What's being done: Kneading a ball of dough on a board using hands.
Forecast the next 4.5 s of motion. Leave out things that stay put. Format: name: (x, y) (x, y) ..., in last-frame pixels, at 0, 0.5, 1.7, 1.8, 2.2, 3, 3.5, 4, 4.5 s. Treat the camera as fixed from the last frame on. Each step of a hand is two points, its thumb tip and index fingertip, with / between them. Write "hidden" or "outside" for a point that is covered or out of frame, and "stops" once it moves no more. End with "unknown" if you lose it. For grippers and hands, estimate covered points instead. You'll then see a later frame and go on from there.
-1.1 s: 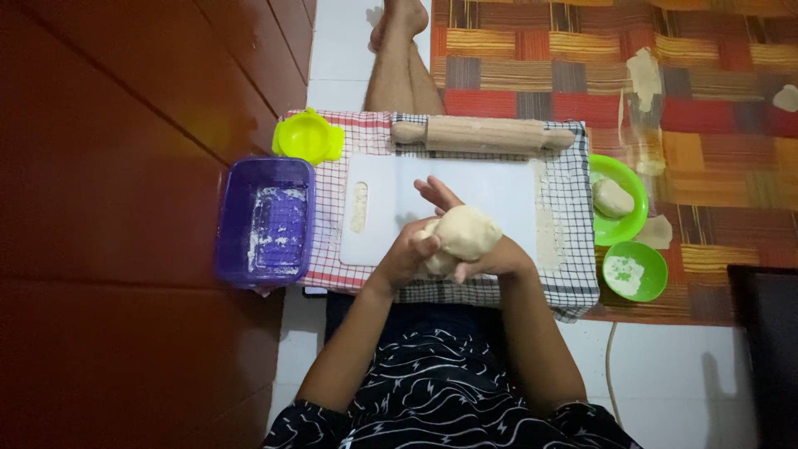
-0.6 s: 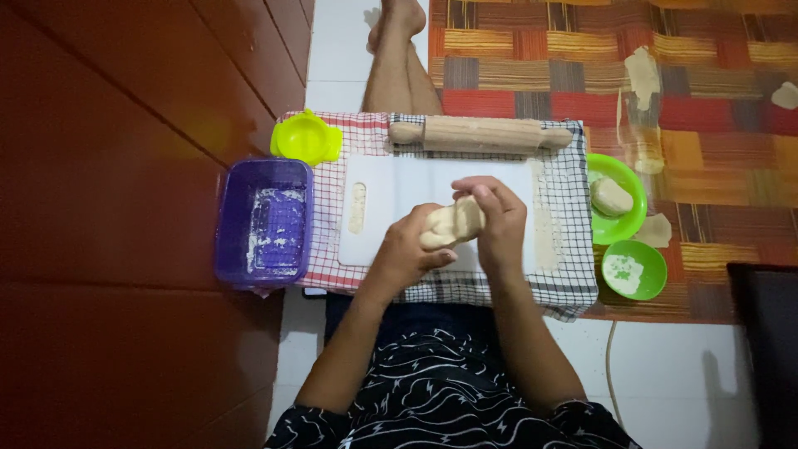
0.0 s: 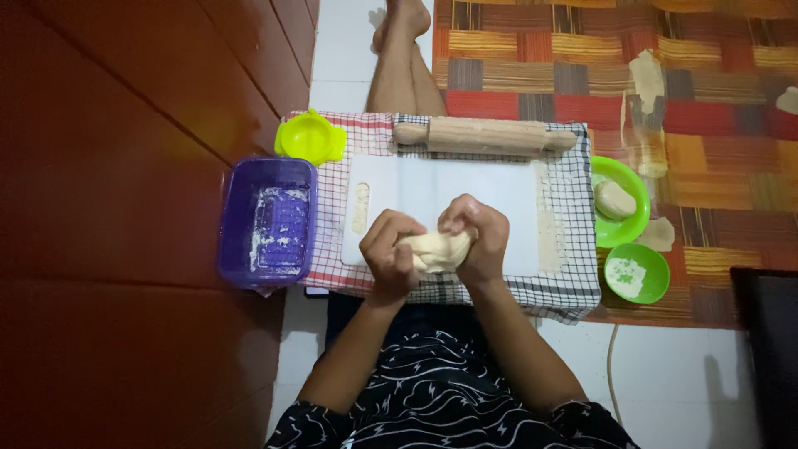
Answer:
large pale dough ball: (435, 251) (445, 263) (440, 212) (444, 214) (450, 211) (446, 204) (443, 204) (435, 209) (435, 208)
left hand: (406, 241)/(424, 236) (435, 296)/(445, 214) (467, 229)/(433, 184) (465, 229)/(436, 189) (437, 189)/(443, 186) (452, 200)/(443, 178) (435, 198)/(438, 175) (428, 195)/(429, 180) (441, 203)/(431, 177)
right hand: (468, 204)/(450, 229) (442, 218)/(402, 185) (486, 188)/(459, 147) (504, 186)/(468, 141) (483, 212)/(457, 155) (452, 189)/(451, 167) (437, 210)/(445, 167) (450, 229)/(440, 171) (441, 200)/(437, 198)

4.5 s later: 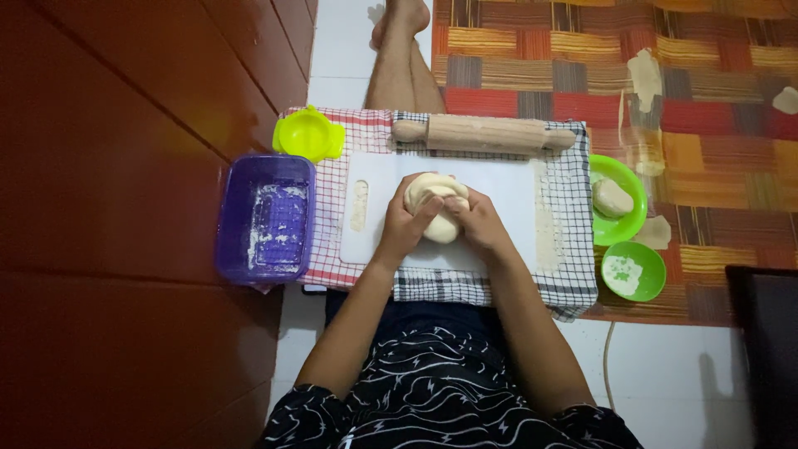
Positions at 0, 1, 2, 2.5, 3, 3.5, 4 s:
left hand: (441, 201)/(432, 174) (434, 191)/(424, 158) (436, 191)/(425, 163) (397, 170)/(433, 165) (408, 176)/(441, 176) (435, 207)/(453, 187) (431, 203)/(415, 160)
right hand: (441, 197)/(438, 196) (429, 216)/(433, 189) (430, 204)/(428, 200) (433, 206)/(427, 196) (434, 205)/(430, 198) (444, 194)/(432, 198) (439, 214)/(444, 185)

